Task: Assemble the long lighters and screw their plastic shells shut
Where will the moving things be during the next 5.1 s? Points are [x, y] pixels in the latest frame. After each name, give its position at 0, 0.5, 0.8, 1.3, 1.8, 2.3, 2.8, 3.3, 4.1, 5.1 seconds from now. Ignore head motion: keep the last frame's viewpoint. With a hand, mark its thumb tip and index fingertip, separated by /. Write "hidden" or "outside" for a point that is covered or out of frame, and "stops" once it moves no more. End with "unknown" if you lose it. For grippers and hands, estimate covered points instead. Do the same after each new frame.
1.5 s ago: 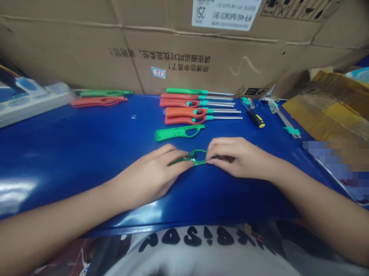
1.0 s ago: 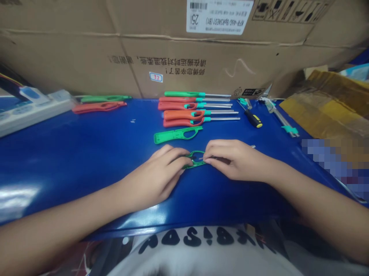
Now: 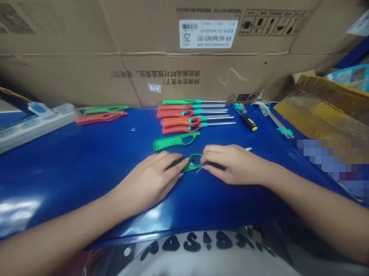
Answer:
teal plastic trigger: [238, 107] [238, 107] [238, 107] [237, 105] [229, 107] [204, 147] [195, 157] [189, 162] [188, 165] [188, 161]
left hand: [180, 175]/[190, 161] [177, 172]/[190, 161] [175, 171]/[190, 163] [175, 170]/[191, 166] [183, 168]/[189, 166] [184, 166]/[186, 168] [184, 173]/[187, 174] [182, 173]/[187, 174] [183, 173]/[187, 175] [179, 180]/[189, 164]
right hand: [206, 166]/[204, 168] [215, 143]/[214, 143] [257, 116]/[252, 111] [238, 105]/[238, 101] [232, 110]/[233, 110] [209, 150]/[210, 147] [203, 159]/[205, 159] [199, 162]/[199, 163] [203, 166]/[200, 169] [260, 116]/[258, 111]

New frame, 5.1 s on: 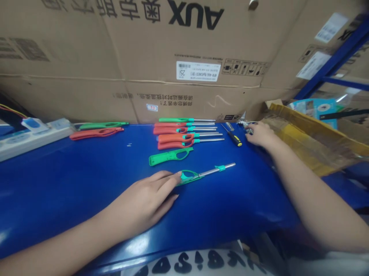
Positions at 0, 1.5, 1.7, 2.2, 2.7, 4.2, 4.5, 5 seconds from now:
clear fuel tank: hidden [204, 135] [183, 161] [170, 170] [170, 178] [174, 178] [171, 180] [173, 181]
left hand: [174, 195]/[184, 179] [170, 186]/[180, 176] [177, 181]/[182, 164] [170, 161]/[172, 156] [176, 171]/[174, 168] [174, 181]/[182, 166] [180, 183]/[182, 169] [180, 187]/[186, 176]
right hand: [244, 134]/[243, 129] [213, 136]/[214, 135] [189, 168]/[192, 166] [202, 172]/[204, 171] [201, 174]/[206, 175] [189, 185]/[188, 187] [190, 183]/[182, 185] [189, 178]/[183, 180]

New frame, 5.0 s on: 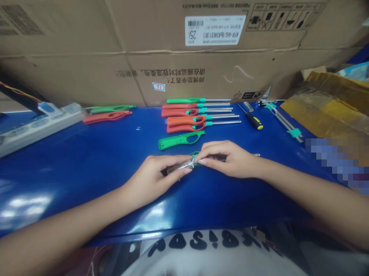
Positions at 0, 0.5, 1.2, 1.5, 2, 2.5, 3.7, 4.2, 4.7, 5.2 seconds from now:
green lighter body with metal tube: [193, 157] [194, 156] [191, 156] [191, 156] [191, 156] [191, 156] [192, 162] [189, 161] [188, 162] [186, 163]
clear fuel tank: [183, 166] [184, 166] [184, 168] [184, 166] [183, 163] [183, 164] [180, 160] [176, 163] [179, 162] [180, 164]
left hand: [191, 171]/[197, 160] [190, 172]/[197, 160] [193, 171]/[200, 161] [192, 170]/[199, 159] [188, 168]/[195, 160] [189, 168]/[197, 159] [187, 164]/[193, 155] [181, 168]/[182, 162] [179, 165]/[184, 163] [180, 165]/[182, 163]
right hand: [200, 163]/[194, 165] [201, 162]/[195, 165] [197, 164]/[200, 169] [197, 162]/[198, 166] [199, 160]/[201, 162] [199, 160]/[201, 164] [200, 158]/[198, 161] [202, 154]/[195, 154] [203, 156]/[194, 155] [202, 166]/[187, 161]

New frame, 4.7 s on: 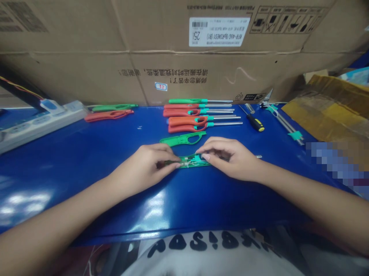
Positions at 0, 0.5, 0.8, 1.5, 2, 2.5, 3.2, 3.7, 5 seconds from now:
green shell cover half: [182, 140] [182, 140] [182, 140] [182, 140] [182, 140] [182, 140] [182, 140] [182, 140] [197, 139]
left hand: [180, 165]/[185, 163] [181, 165]/[183, 163] [180, 165]/[184, 163] [180, 166]/[185, 164] [178, 166]/[182, 160] [185, 171]/[198, 165] stops
right hand: [204, 157]/[196, 156] [203, 167]/[188, 161] [203, 166]/[189, 161] [206, 166]/[188, 163] [211, 160]/[206, 157] [208, 163]/[207, 162] [208, 160]/[207, 161] [212, 160]/[209, 162] [213, 144]/[212, 144]

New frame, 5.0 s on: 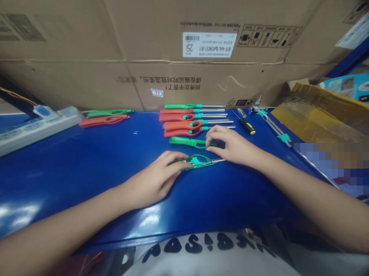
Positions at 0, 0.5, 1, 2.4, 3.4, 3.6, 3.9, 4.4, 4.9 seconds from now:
green shell cover half: [192, 143] [189, 151] [187, 162] [187, 159] [189, 158] [189, 157] [188, 163] [187, 166] [188, 162]
left hand: [179, 173]/[195, 168] [173, 162]/[183, 146] [177, 172]/[185, 160] [178, 170]/[180, 159] [175, 164]/[179, 159] [179, 167]/[182, 155] [181, 174]/[185, 160] [184, 178]/[185, 169] [180, 172]/[185, 160]
right hand: [207, 148]/[207, 147] [207, 149]/[202, 145] [202, 167]/[197, 157] [203, 163]/[199, 157] [203, 163]/[209, 157] [205, 154]/[210, 154] [203, 164]/[201, 162] [199, 171]/[196, 165] [205, 160]/[204, 157]

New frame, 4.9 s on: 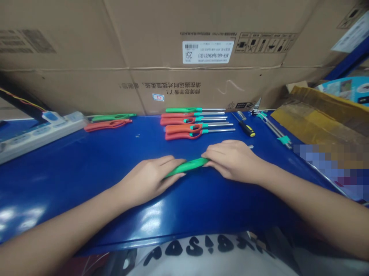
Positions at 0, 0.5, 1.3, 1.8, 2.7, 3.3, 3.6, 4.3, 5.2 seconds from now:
green lighter body with metal tube: [189, 166] [184, 155] [184, 169] [190, 168] [189, 168] [187, 168] [190, 168] [201, 167] [201, 167]
green shell cover half: [189, 165] [184, 154] [184, 169] [190, 167] [189, 167] [187, 167] [190, 167] [201, 166] [201, 166]
teal plastic trigger: hidden hidden hidden hidden [195, 168] hidden hidden [212, 165] [212, 165]
black and yellow screwdriver: [247, 129] [247, 129] [247, 129] [247, 129] [261, 105] [158, 132] [162, 131] [216, 132] [214, 137]
small silver screw: hidden hidden hidden hidden hidden [132, 136] [136, 133] [178, 151] [177, 165]
left hand: [181, 175]/[186, 163] [175, 165]/[179, 158] [182, 179]/[178, 183] [182, 179]/[183, 168] [168, 175]/[176, 163] [175, 178]/[179, 164] [176, 179]/[180, 164] [184, 174]/[186, 153] [179, 171]/[181, 166]
right hand: [206, 162]/[205, 160] [221, 144]/[221, 142] [211, 163]/[203, 163] [209, 165]/[204, 166] [251, 109]/[249, 103] [157, 134]/[150, 134] [161, 130]/[153, 130] [217, 117]/[215, 129] [213, 126]/[210, 136]

